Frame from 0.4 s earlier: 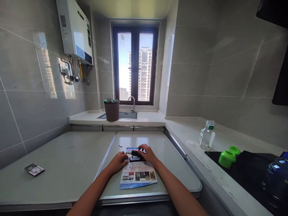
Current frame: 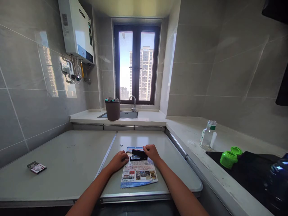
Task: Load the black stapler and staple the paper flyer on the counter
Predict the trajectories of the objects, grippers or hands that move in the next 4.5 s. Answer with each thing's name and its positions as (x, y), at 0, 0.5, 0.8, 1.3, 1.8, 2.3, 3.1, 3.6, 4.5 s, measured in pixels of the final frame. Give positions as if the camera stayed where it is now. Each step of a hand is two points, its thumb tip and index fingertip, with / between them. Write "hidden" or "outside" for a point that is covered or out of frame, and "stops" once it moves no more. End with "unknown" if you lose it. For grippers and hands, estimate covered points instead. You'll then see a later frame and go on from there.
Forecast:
black stapler: (139, 155) (139, 155) (139, 155) (139, 156) (139, 156) (138, 155) (135, 153) (136, 149) (138, 155)
left hand: (128, 160)/(129, 160) (128, 161)/(129, 159) (128, 161)/(129, 159) (129, 161)/(129, 159) (131, 162)/(130, 160) (129, 160)/(129, 160) (126, 151)/(128, 151) (125, 152)/(127, 150) (122, 154)/(124, 149)
right hand: (143, 147)/(148, 154) (143, 149)/(147, 154) (144, 151)/(146, 152) (146, 153)/(146, 155) (146, 155)/(148, 155) (138, 162)/(138, 155) (141, 154)/(134, 151) (143, 152)/(137, 147) (137, 158)/(139, 156)

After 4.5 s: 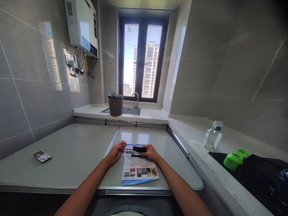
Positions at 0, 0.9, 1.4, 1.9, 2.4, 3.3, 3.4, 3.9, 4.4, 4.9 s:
left hand: (123, 149)/(125, 144) (130, 156)/(131, 151) (130, 154)/(132, 149) (126, 144)/(124, 147) (120, 146)/(119, 148) (119, 145)/(123, 146) (119, 146)/(121, 148) (126, 148)/(128, 148) (127, 152)/(131, 151) (128, 152)/(131, 152)
right hand: (139, 154)/(140, 152) (132, 158)/(128, 154) (135, 153)/(132, 154) (158, 144)/(156, 144) (158, 145)/(156, 141) (156, 146)/(153, 146) (155, 146)/(152, 146) (138, 151)/(138, 146) (136, 154)/(136, 149) (137, 154)/(137, 149)

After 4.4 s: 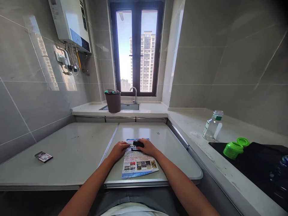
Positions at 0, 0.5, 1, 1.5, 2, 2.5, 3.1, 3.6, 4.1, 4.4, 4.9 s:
black stapler: (138, 145) (138, 145) (138, 145) (138, 145) (139, 145) (142, 144) (138, 148) (150, 134) (154, 137) (151, 140) (150, 139)
right hand: (137, 148)/(136, 143) (137, 148)/(137, 144) (137, 148)/(136, 144) (137, 148)/(137, 144) (137, 148)/(136, 143) (140, 146)/(140, 142) (134, 150)/(134, 145) (149, 136)/(149, 131) (154, 138)/(153, 134) (151, 140)/(149, 136) (149, 141)/(147, 136)

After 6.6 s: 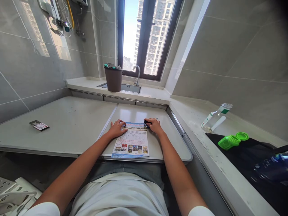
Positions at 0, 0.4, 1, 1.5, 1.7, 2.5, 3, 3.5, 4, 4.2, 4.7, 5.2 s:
black stapler: (148, 123) (147, 123) (147, 122) (147, 123) (146, 123) (146, 123) (147, 123) (145, 124) (148, 123) (150, 122) (137, 125) (149, 126)
printed paper flyer: (132, 140) (132, 140) (132, 140) (132, 140) (132, 140) (132, 140) (132, 140) (132, 140) (132, 140) (132, 140) (132, 140) (147, 138)
right hand: (148, 123)/(144, 120) (148, 123)/(143, 121) (147, 123)/(143, 120) (147, 123)/(142, 120) (147, 123)/(142, 121) (148, 123)/(142, 121) (147, 123)/(142, 121) (147, 126)/(142, 125) (151, 126)/(147, 120) (154, 125)/(153, 121) (137, 127)/(139, 125) (150, 130)/(148, 125)

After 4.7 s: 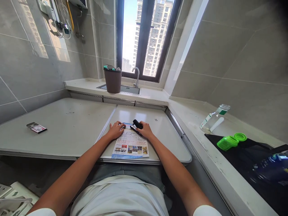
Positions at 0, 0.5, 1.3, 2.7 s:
black stapler: (137, 126) (149, 127) (158, 127) (158, 127)
printed paper flyer: (131, 141) (147, 140) (156, 139) (156, 139)
right hand: (136, 128)/(138, 127) (150, 131)/(147, 127) (165, 122)/(163, 128) (164, 123)/(162, 128)

